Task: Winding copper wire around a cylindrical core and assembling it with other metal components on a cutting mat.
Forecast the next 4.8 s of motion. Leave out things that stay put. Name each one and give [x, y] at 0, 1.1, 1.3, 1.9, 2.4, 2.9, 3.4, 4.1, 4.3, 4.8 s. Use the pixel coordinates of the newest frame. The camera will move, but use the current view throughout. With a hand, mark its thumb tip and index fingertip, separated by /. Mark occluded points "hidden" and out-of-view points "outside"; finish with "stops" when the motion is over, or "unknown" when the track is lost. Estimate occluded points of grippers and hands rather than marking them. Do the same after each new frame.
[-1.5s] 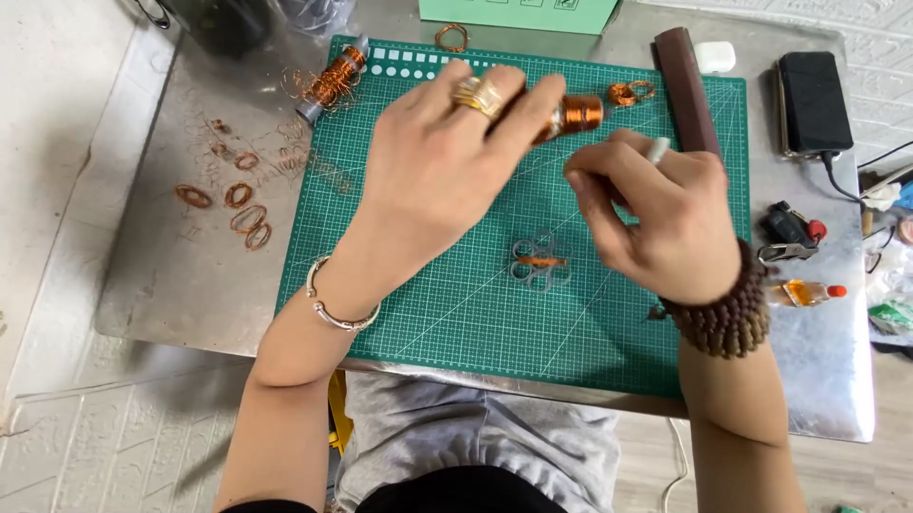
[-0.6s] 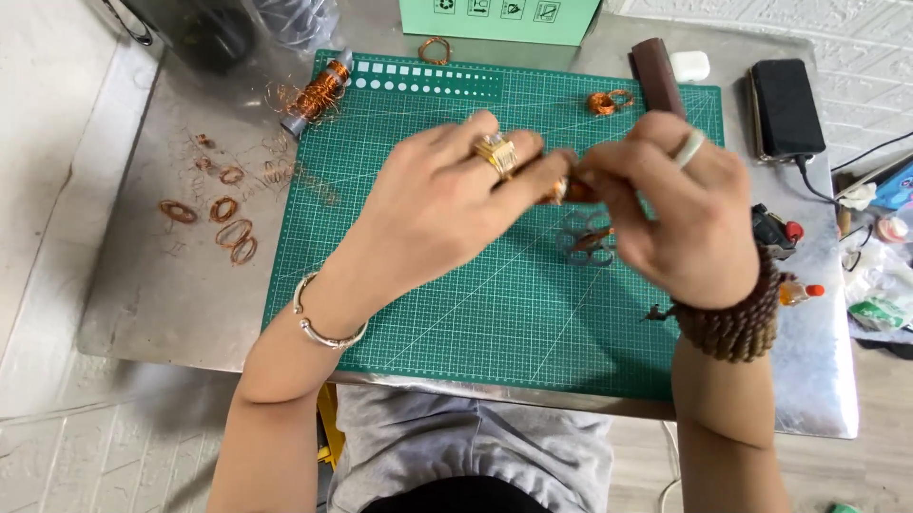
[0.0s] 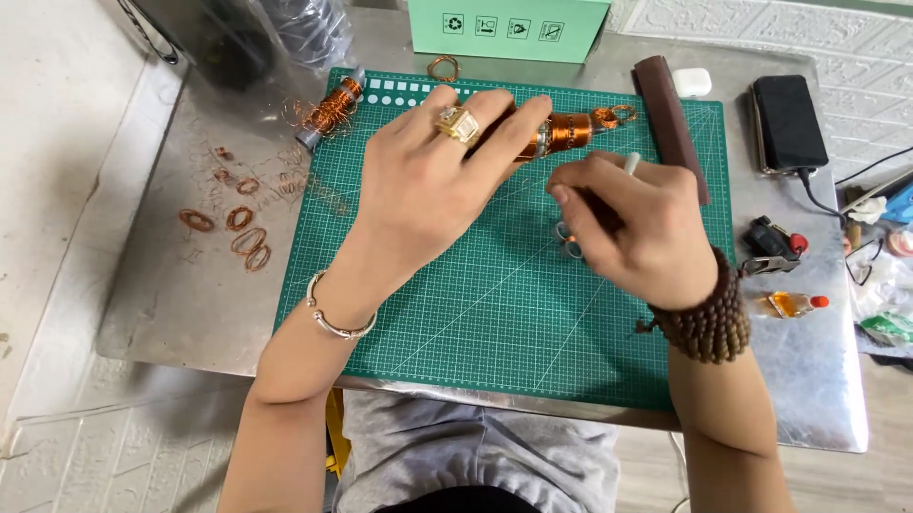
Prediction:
copper-wound cylindrical core: [545, 137] [556, 193] [567, 217] [531, 124] [573, 232] [547, 137] [587, 243] [572, 229] [575, 216] [546, 177]
gray flower-shaped ring spool with copper wire: [571, 239] [534, 249] [537, 247] [530, 245] [529, 241] [528, 236] [522, 260] [515, 292] [534, 282] [545, 271]
left hand: [526, 114]/[537, 109] [552, 174]/[546, 158] [552, 179]/[559, 183] [516, 113]/[519, 92] [560, 235]/[573, 197] [527, 122]/[541, 96] [580, 246]/[587, 204] [566, 218]/[566, 197] [570, 228]/[576, 177] [539, 179]/[542, 143]
right hand: [562, 187]/[555, 191] [583, 171]/[580, 182] [600, 167]/[592, 177] [529, 179]/[527, 190] [603, 178]/[592, 180] [556, 196]/[559, 202] [600, 165]/[599, 174] [597, 169]/[589, 185] [588, 173]/[585, 181] [578, 166]/[572, 175]

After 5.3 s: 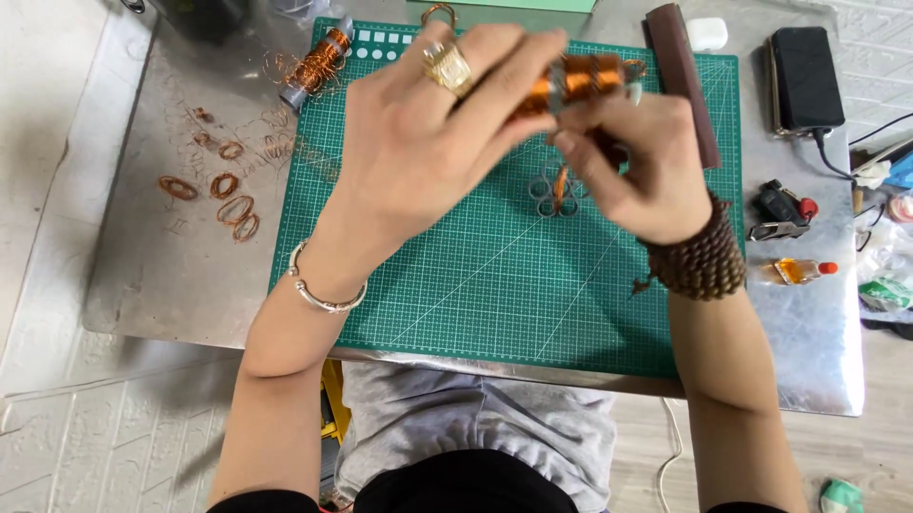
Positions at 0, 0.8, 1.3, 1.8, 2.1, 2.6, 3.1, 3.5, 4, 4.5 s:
copper-wound cylindrical core: [556, 86] [555, 86] [568, 162] [567, 155] [577, 169] [560, 123] [578, 193] [574, 204] [579, 166] [577, 120]
gray flower-shaped ring spool with copper wire: [558, 190] [558, 186] [563, 210] [549, 208] [533, 216] [532, 203] [531, 208] [530, 212] [529, 217] [528, 207]
left hand: [559, 95]/[547, 39] [550, 97]/[546, 48] [553, 170]/[566, 125] [555, 166]/[558, 124] [559, 181]/[575, 128] [547, 130]/[548, 93] [560, 203]/[580, 155] [555, 219]/[567, 169] [573, 168]/[578, 130] [574, 138]/[573, 83]
right hand: [560, 131]/[556, 144] [555, 139]/[548, 134] [590, 112]/[581, 124] [606, 123]/[605, 136] [599, 106]/[588, 129] [586, 135]/[578, 139] [602, 119]/[596, 138] [613, 120]/[601, 135] [568, 131]/[578, 138] [573, 135]/[573, 145]

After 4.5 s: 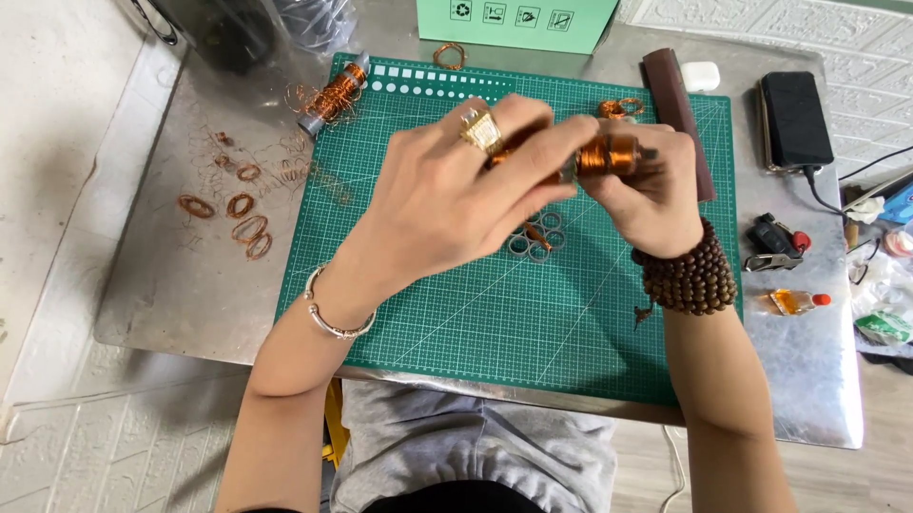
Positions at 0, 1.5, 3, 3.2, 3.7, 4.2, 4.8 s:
copper-wound cylindrical core: [582, 158] [587, 230] [568, 126] [575, 191] [585, 175] [581, 189] [567, 130]
gray flower-shaped ring spool with copper wire: [535, 235] hidden [569, 221] [582, 216] [560, 227] [566, 213] [573, 196]
left hand: [579, 173]/[579, 126] [593, 252]/[589, 194] [546, 110]/[558, 94] [567, 180]/[577, 155] [578, 168]/[585, 142] [564, 163]/[577, 156] [547, 108]/[559, 94]
right hand: [578, 170]/[577, 178] [599, 175]/[592, 193] [571, 175]/[577, 183] [615, 154]/[609, 161] [579, 160]/[584, 168] [615, 155]/[609, 161] [557, 176]/[557, 181]

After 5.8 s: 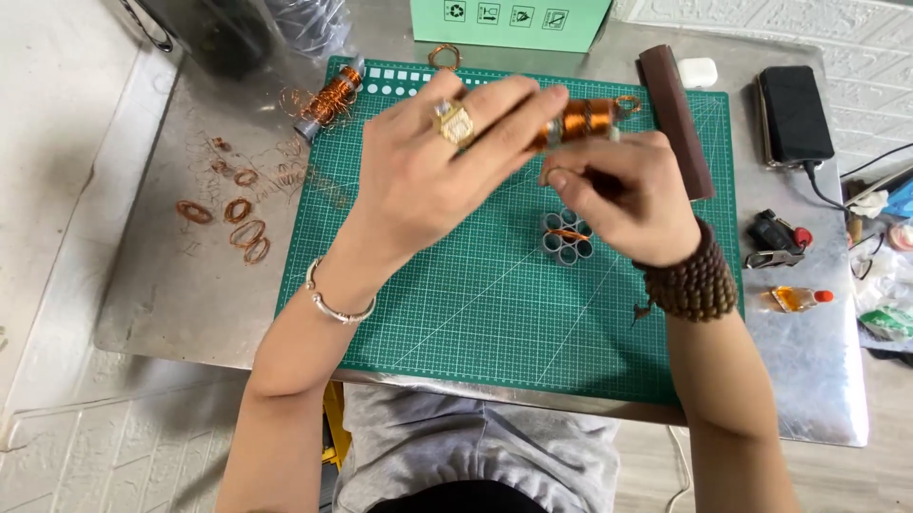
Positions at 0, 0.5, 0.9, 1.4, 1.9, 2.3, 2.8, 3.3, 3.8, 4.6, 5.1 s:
copper-wound cylindrical core: [562, 125] [582, 213] [573, 163] [580, 208] [540, 115] [576, 208] [551, 126] [562, 188] [576, 199] [566, 201] [560, 191]
gray flower-shaped ring spool with copper wire: [566, 237] [585, 246] [569, 228] [580, 245] [571, 251] [552, 238] [537, 226] [576, 255] [577, 233] [568, 237] [549, 233]
left hand: [554, 118]/[555, 96] [568, 175]/[578, 180] [574, 164]/[566, 127] [562, 212]/[578, 183] [521, 108]/[528, 87] [553, 213]/[577, 182] [546, 135]/[547, 100] [548, 183]/[561, 157] [565, 213]/[578, 162] [550, 217]/[560, 170] [549, 210]/[553, 162]
right hand: [554, 173]/[542, 172] [617, 155]/[600, 167] [563, 176]/[564, 184] [609, 146]/[605, 159] [547, 168]/[546, 182] [600, 154]/[595, 159] [550, 152]/[549, 169] [594, 158]/[589, 164] [601, 172]/[574, 176] [600, 159]/[590, 174] [605, 188]/[601, 212]

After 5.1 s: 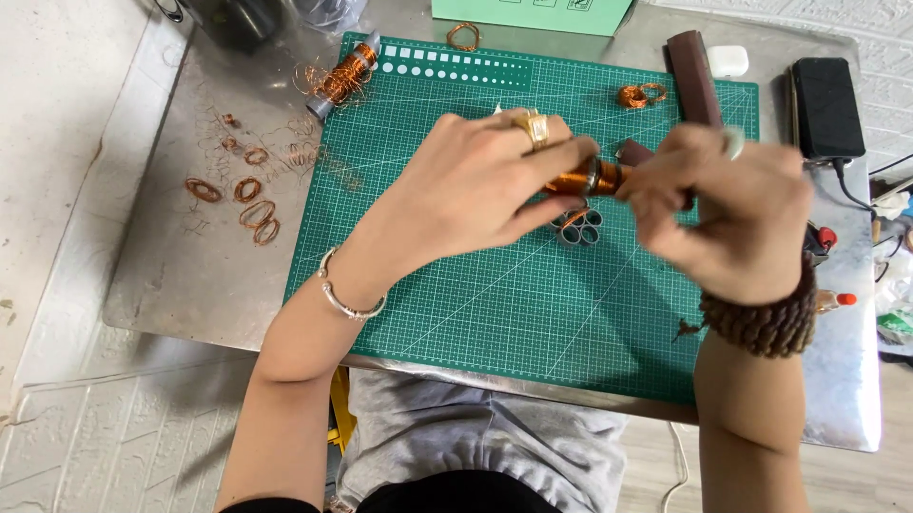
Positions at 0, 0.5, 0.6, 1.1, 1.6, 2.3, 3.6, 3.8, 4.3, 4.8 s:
copper-wound cylindrical core: [589, 178] [590, 175] [604, 208] [605, 190] [598, 209] [575, 130] [593, 197] [579, 172] [493, 128] [575, 171]
gray flower-shaped ring spool with copper wire: [576, 222] [586, 231] [596, 236] [580, 237] [579, 237] [572, 211] [595, 216] [591, 203] [576, 196] [569, 211]
left hand: [576, 198]/[583, 148] [569, 200]/[583, 140] [590, 216]/[597, 177] [596, 210]/[613, 148] [589, 216]/[607, 174] [571, 130]/[589, 92] [583, 185]/[618, 162] [575, 170]/[608, 133] [505, 139]/[512, 78] [578, 174]/[597, 127]
right hand: [640, 177]/[633, 202] [623, 188]/[623, 185] [645, 159]/[635, 171] [632, 149]/[606, 153] [611, 113]/[597, 133] [568, 139]/[578, 168] [563, 177]/[578, 176] [560, 150]/[573, 168] [558, 143]/[554, 162] [594, 183]/[574, 132]

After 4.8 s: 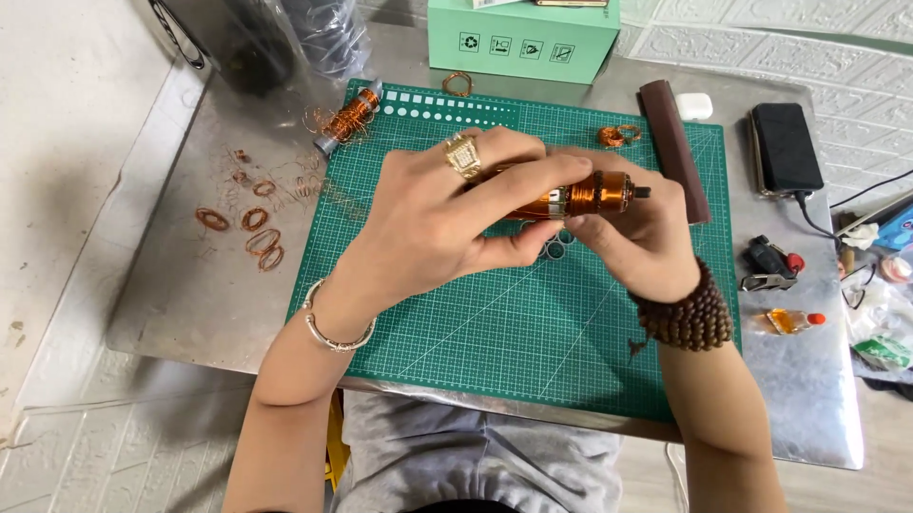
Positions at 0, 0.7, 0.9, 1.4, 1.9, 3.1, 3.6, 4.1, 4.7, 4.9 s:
copper-wound cylindrical core: [556, 201] [557, 198] [530, 148] [499, 110] [512, 136] [491, 250] [483, 250] [480, 253] [481, 265] [480, 248]
left hand: [559, 204]/[572, 164] [573, 214]/[576, 173] [533, 145]/[547, 134] [496, 90]/[526, 91] [536, 131]/[553, 110] [496, 248]/[516, 243] [484, 234]/[511, 239] [475, 232]/[508, 236] [471, 241]/[505, 243] [473, 232]/[495, 229]
right hand: [574, 212]/[555, 168] [587, 200]/[597, 237] [554, 187]/[536, 209] [553, 177]/[531, 208] [554, 200]/[546, 140] [517, 265]/[532, 289] [523, 268]/[550, 305] [528, 270]/[559, 308] [536, 263]/[560, 299] [513, 280]/[532, 312]

